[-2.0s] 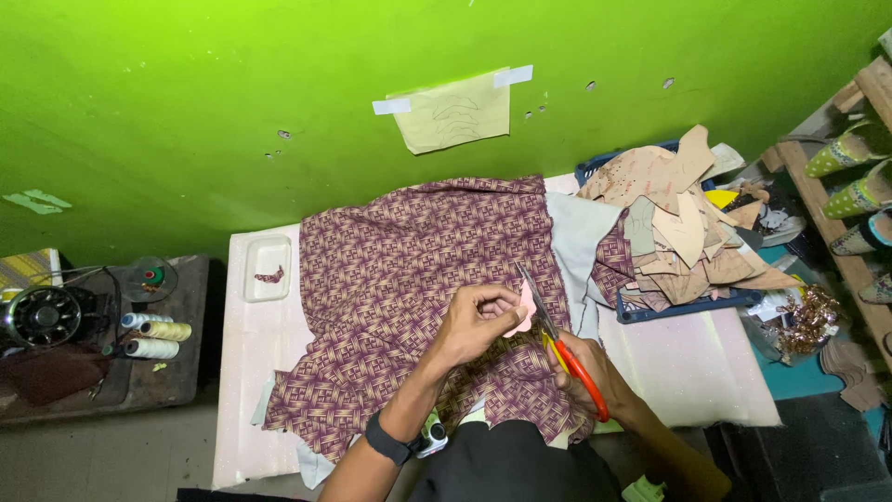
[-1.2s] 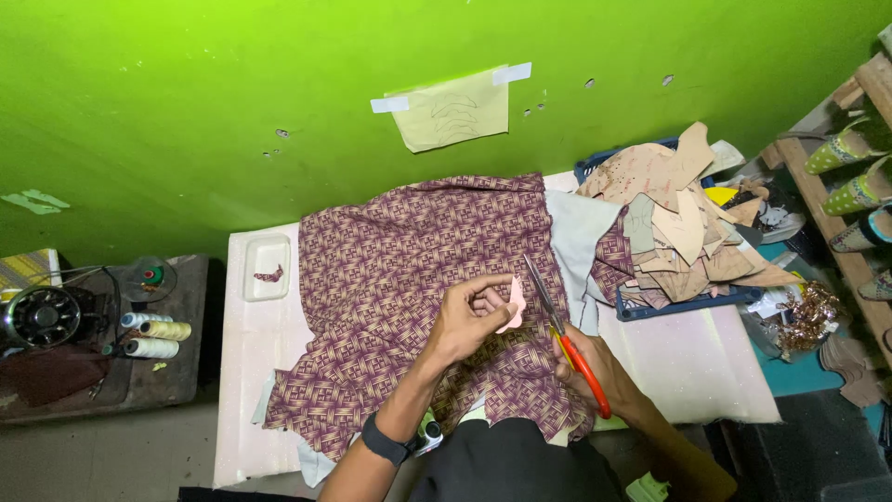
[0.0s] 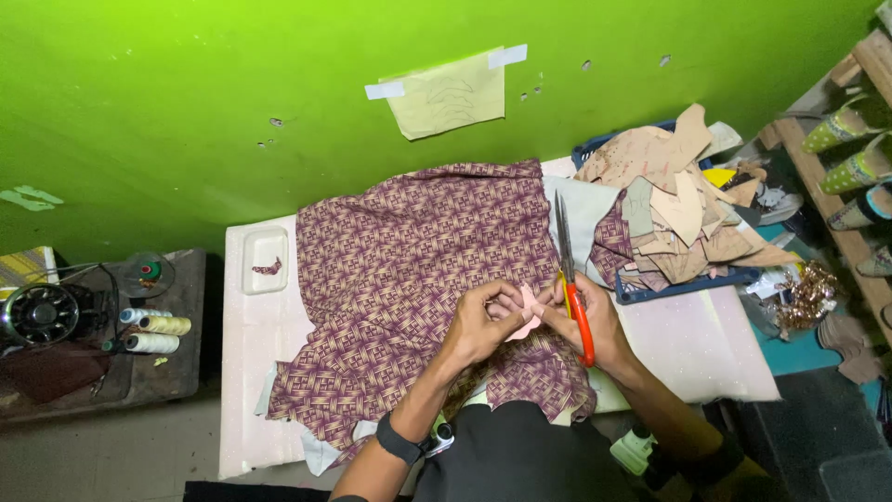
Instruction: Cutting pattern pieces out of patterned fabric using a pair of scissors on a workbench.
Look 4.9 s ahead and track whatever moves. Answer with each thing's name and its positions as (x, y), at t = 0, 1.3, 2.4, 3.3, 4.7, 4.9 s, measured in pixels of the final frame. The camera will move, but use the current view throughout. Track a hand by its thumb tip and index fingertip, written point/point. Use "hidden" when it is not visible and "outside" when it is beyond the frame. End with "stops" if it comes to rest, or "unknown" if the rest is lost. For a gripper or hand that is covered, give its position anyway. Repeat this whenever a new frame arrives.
scissors with red and yellow handles: (570, 283) (630, 362) (640, 344) stops
small pink pattern template: (530, 311) (606, 358) (648, 364) (519, 457) (220, 367) (215, 337)
small cut piece of purple patterned fabric: hidden hidden hidden (463, 437) (262, 364) (259, 337)
left hand: (526, 313)/(521, 306) (595, 357)/(591, 351) (627, 374)/(622, 369) (445, 479)/(451, 474) (195, 388)/(210, 383) (199, 354)/(208, 350)
right hand: (538, 309)/(556, 300) (633, 380)/(646, 359) (662, 373)/(662, 348) (528, 449)/(516, 435) (218, 369)/(221, 363) (214, 338)/(212, 336)

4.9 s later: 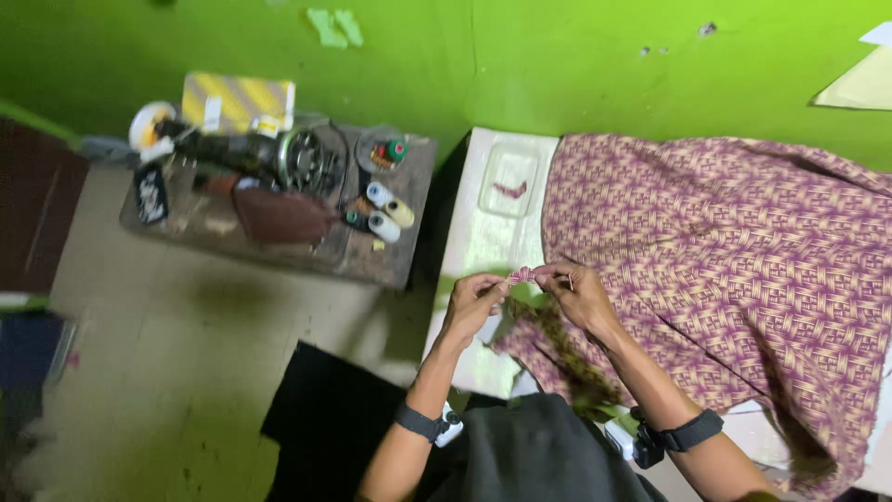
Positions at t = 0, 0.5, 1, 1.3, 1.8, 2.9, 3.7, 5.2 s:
small pink pattern template: (534, 276) (516, 203) (517, 194) (498, 222) (533, 273) outside (852, 452) outside
small cut piece of purple patterned fabric: (519, 276) (508, 215) (515, 185) stops
left hand: (505, 286)/(508, 283) (479, 207)/(482, 204) (464, 209)/(466, 206) (465, 237)/(468, 241) (515, 265)/(515, 269) outside (819, 453)/(797, 441) (854, 390)/(869, 390)
right hand: (543, 280)/(535, 275) (513, 202)/(515, 201) (505, 201)/(524, 192) (504, 230)/(502, 215) (536, 284)/(541, 264) outside (863, 452)/(863, 454) outside

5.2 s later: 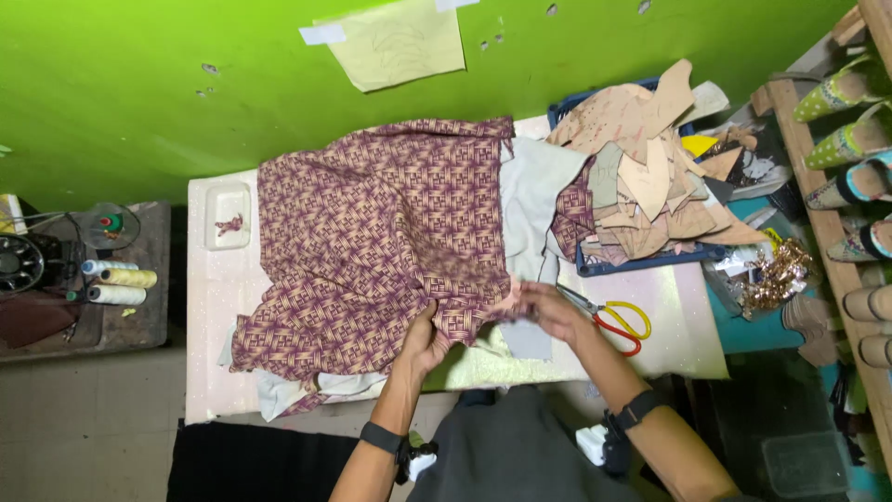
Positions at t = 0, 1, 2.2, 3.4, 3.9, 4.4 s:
small pink pattern template: (510, 296) (511, 271) (478, 324) (506, 321) (535, 331) (541, 298)
left hand: (433, 301)/(453, 296) (499, 318)/(508, 317) (463, 343)/(453, 321) (465, 298)/(468, 292) (517, 315)/(541, 280) (515, 301)/(530, 284)
right hand: (518, 293)/(510, 289) (519, 272)/(522, 265) (481, 326)/(481, 323) (502, 306)/(501, 294) (528, 312)/(550, 290) (535, 312)/(542, 292)

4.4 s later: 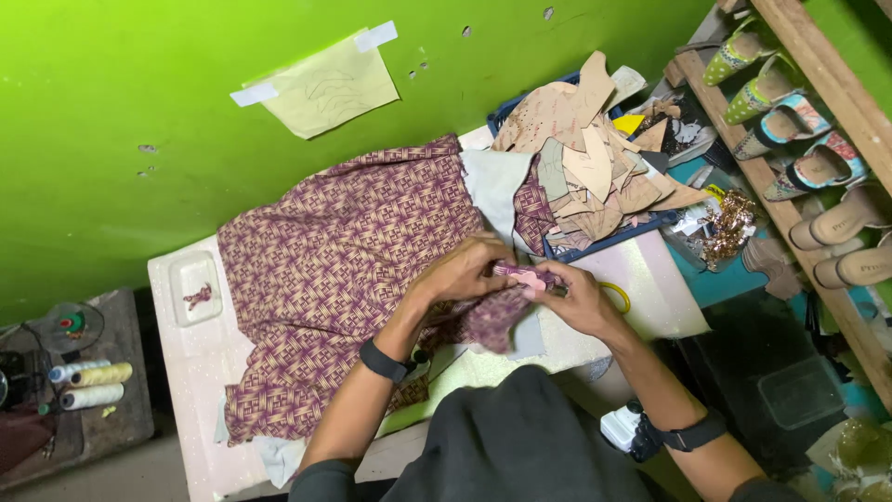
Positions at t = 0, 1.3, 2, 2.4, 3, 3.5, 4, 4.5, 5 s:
small pink pattern template: (530, 280) (526, 322) (465, 287) (441, 316) (461, 361) (485, 425) (449, 397) (419, 374) (393, 354)
large purple patterned fabric: (355, 276) (359, 275) (356, 286) (352, 279) (362, 280) (363, 291) (203, 305) (314, 272) (315, 268)
left hand: (506, 289)/(516, 269) (507, 323)/(515, 300) (460, 308)/(501, 315) (424, 333)/(432, 329) (448, 377)/(453, 367) (469, 440)/(464, 391) (196, 473)/(112, 406) (365, 414)/(381, 396) (383, 367)/(381, 349)
right hand: (527, 295)/(529, 275) (520, 320)/(519, 312) (471, 294)/(480, 292) (449, 325)/(455, 321) (458, 343)/(449, 331) (415, 322)/(400, 323) (247, 271)/(208, 260) (380, 291)/(377, 298) (442, 300)/(442, 312)

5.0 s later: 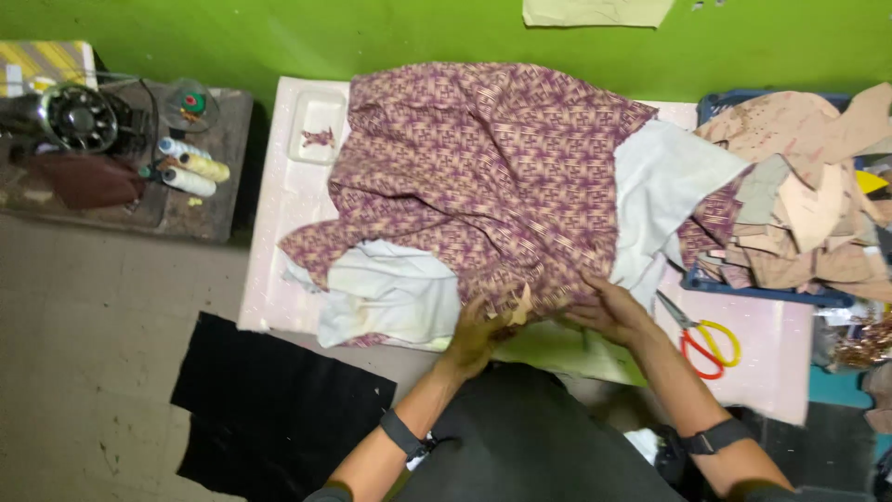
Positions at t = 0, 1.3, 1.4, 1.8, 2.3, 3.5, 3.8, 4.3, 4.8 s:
small pink pattern template: (521, 305) (612, 347) (621, 344) (650, 348) (668, 361) (709, 370) (717, 363) (725, 327) (716, 332)
large purple patterned fabric: (474, 181) (536, 204) (537, 203) (532, 208) (537, 205) (582, 226) (574, 223) (563, 218) (550, 206)
left hand: (509, 313)/(508, 294) (608, 358)/(593, 339) (611, 356)/(603, 345) (644, 359)/(635, 353) (628, 349)/(636, 357) (726, 377)/(758, 299) (704, 362)/(736, 319) (727, 325)/(742, 311) (707, 333)/(715, 318)
right hand: (584, 274)/(572, 285) (615, 325)/(602, 308) (625, 321)/(611, 304) (639, 324)/(631, 313) (669, 351)/(659, 331) (698, 361)/(717, 328) (707, 351)/(734, 321) (712, 329)/(706, 316) (711, 344)/(703, 331)

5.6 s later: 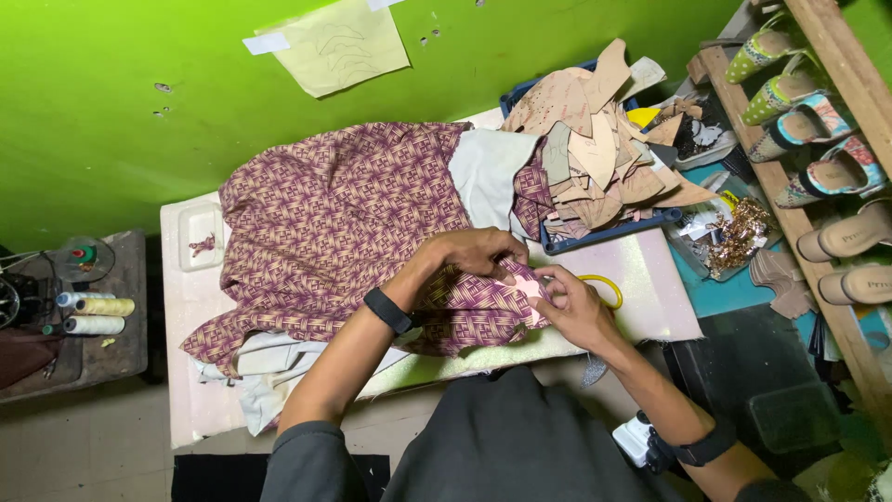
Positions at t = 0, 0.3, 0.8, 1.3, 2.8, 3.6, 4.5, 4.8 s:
small pink pattern template: (528, 291) (527, 297) (526, 300) (525, 303) (534, 296) (458, 186) (489, 296) (491, 298)
large purple patterned fabric: (348, 234) (350, 236) (349, 237) (349, 238) (349, 234) (332, 204) (354, 222) (349, 220)
left hand: (511, 289)/(521, 275) (505, 299)/(520, 278) (506, 301)/(520, 275) (496, 305)/(502, 282) (520, 271)/(523, 244) (397, 223)/(407, 214) (451, 311)/(449, 311) (461, 312)/(449, 310)
right hand: (530, 301)/(534, 276) (530, 295)/(536, 282) (527, 305)/(529, 293) (530, 309)/(532, 296) (533, 305)/(532, 293) (461, 192)/(453, 184) (487, 301)/(488, 297) (491, 306)/(498, 302)

